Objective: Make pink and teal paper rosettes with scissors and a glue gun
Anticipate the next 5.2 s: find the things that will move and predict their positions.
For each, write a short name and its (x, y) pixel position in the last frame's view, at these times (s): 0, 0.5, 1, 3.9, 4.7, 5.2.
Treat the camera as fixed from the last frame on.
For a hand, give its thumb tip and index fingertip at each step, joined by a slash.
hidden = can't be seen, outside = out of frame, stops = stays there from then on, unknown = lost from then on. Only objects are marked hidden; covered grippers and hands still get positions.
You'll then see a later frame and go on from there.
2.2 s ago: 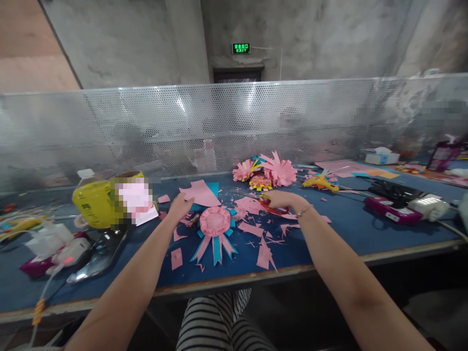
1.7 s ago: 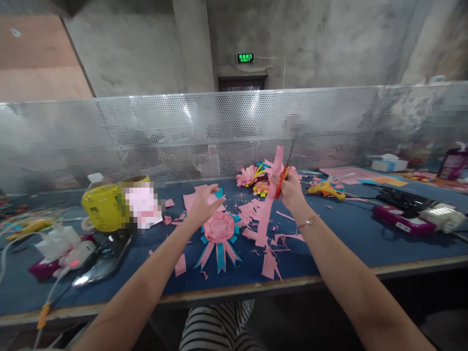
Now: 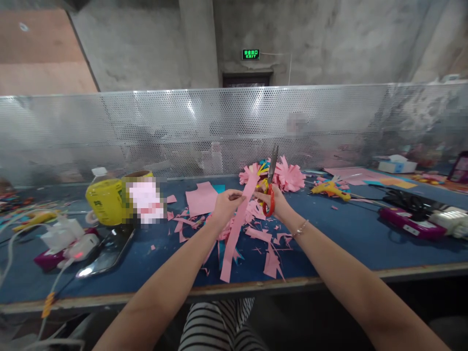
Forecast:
red and yellow handled scissors: (270, 185) (270, 185) (270, 185) hidden hidden (261, 207)
long pink paper strip: (240, 216) (238, 221) (231, 230) (252, 225) (257, 232) (258, 235)
left hand: (245, 197)/(244, 195) (246, 200)/(242, 202) (255, 205)/(250, 199) (238, 188)/(234, 197) (243, 192)/(237, 200) (244, 194)/(239, 202)

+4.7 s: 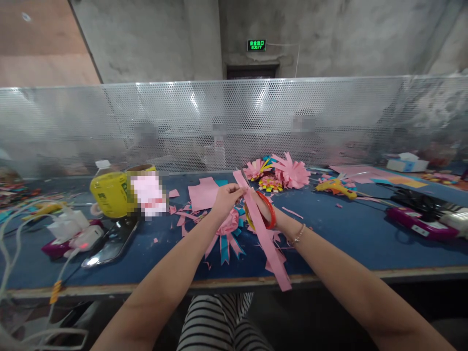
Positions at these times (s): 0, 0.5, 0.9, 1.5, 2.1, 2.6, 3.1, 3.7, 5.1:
red and yellow handled scissors: hidden (264, 203) (262, 190) (269, 190) (265, 204) (266, 202) (267, 203) (265, 204) (281, 215)
long pink paper strip: (260, 228) (260, 231) (253, 230) (238, 210) (243, 211) (243, 210) (242, 210) (242, 210) (246, 231)
left hand: (246, 187)/(240, 196) (247, 190)/(241, 198) (245, 187)/(240, 196) (232, 184)/(230, 187) (239, 184)/(237, 188) (237, 182)/(236, 186) (237, 182)/(236, 186) (241, 182)/(239, 185) (236, 191)/(238, 189)

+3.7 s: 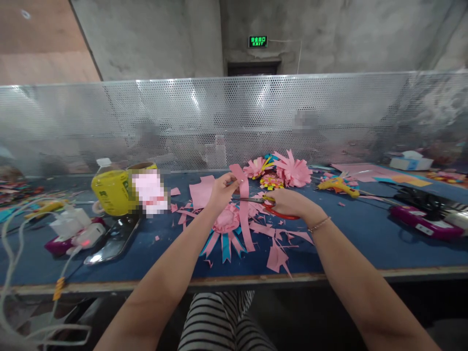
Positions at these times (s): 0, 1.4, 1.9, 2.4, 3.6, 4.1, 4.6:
red and yellow handled scissors: (267, 202) (283, 213) stops
yellow glue gun: (337, 185) (337, 185) (336, 186) (331, 165) (283, 171) stops
long pink paper strip: (244, 209) (248, 229) stops
short pink paper piece: hidden (239, 186) (243, 182) (249, 184) (256, 194) stops
left hand: (242, 180)/(241, 183) (237, 190)/(240, 188) (243, 189)/(242, 191) (246, 194)/(246, 194) (255, 204)/(256, 205) stops
right hand: (265, 205)/(267, 205) (314, 184)/(312, 188) (342, 193)/(345, 189) (334, 179)/(337, 174) (286, 182)/(292, 173) stops

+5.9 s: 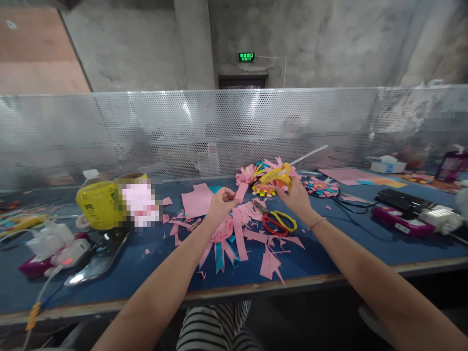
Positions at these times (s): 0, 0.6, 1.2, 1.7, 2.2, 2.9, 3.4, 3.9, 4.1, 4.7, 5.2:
yellow glue gun: (277, 175) (271, 177) (270, 176) (270, 176) (271, 175) (281, 198) (300, 205) stops
pink and teal paper rosette: (223, 232) (223, 232) (223, 232) (223, 232) (223, 232) (223, 232) (223, 232) (216, 231) (217, 231) (220, 216) (225, 205)
short pink paper piece: (241, 193) (245, 197) (245, 196) (245, 197) (243, 195) (235, 190) (237, 188) (246, 194) (238, 202) (250, 194) (262, 181)
left hand: (241, 202)/(232, 197) (244, 205)/(236, 198) (244, 205)/(237, 198) (244, 205)/(237, 198) (243, 204)/(235, 198) (237, 198)/(228, 192) (240, 197)/(229, 193) (211, 217)/(209, 213) (214, 219)/(211, 214) (218, 204)/(220, 200) (221, 195)/(218, 173)
right hand: (277, 187)/(286, 179) (272, 188)/(280, 178) (274, 187)/(280, 177) (277, 186)/(280, 178) (278, 185)/(281, 178) (279, 197)/(282, 194) (236, 191)/(238, 192) (242, 196)/(244, 195) (236, 208)/(237, 207) (250, 198)/(255, 201) (261, 182)/(259, 182)

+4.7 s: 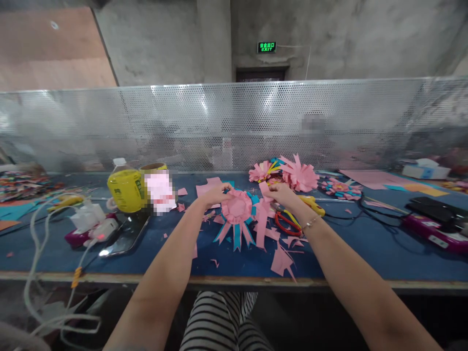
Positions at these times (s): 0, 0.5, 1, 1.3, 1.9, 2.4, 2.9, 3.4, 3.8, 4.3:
pink and teal paper rosette: (237, 208) (241, 198) (246, 188) (247, 189) (250, 194) (250, 193) (250, 187) (249, 183) stops
short pink paper piece: (265, 190) (278, 178) (277, 176) (268, 179) hidden hidden hidden hidden hidden hidden
left hand: (232, 198)/(234, 194) (236, 189)/(233, 167) (237, 182)/(234, 168) (240, 182)/(238, 170) (244, 188)/(242, 176) (242, 187)/(241, 176) (238, 184)/(239, 176) (236, 182)/(239, 176) (237, 184)/(240, 186) (242, 189)/(243, 190)
right hand: (264, 194)/(269, 197) (277, 178)/(274, 179) (278, 179)/(279, 170) (272, 183)/(276, 175) (265, 193)/(266, 183) (268, 195)/(262, 186) (270, 194)/(262, 184) (263, 197)/(260, 183) (268, 192)/(260, 189) (268, 197)/(258, 187)

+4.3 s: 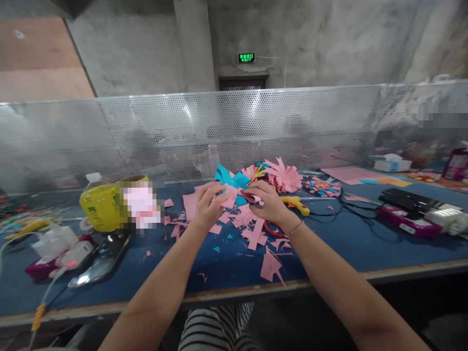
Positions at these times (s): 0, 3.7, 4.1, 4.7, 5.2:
yellow glue gun: (295, 204) (259, 189) (258, 178) (263, 172) (262, 174)
pink and teal paper rosette: (233, 186) (216, 228) stops
long pink paper strip: (256, 233) (256, 233) (240, 215) (232, 202) (231, 202)
left hand: (226, 196)/(227, 198) (237, 212)/(237, 215) (247, 212)/(246, 216) (235, 200)/(235, 207) (233, 200)/(234, 204)
right hand: (252, 202)/(241, 193) (260, 203)/(259, 196) (253, 194)/(258, 191) (262, 183)/(269, 178) (265, 185)/(272, 175)

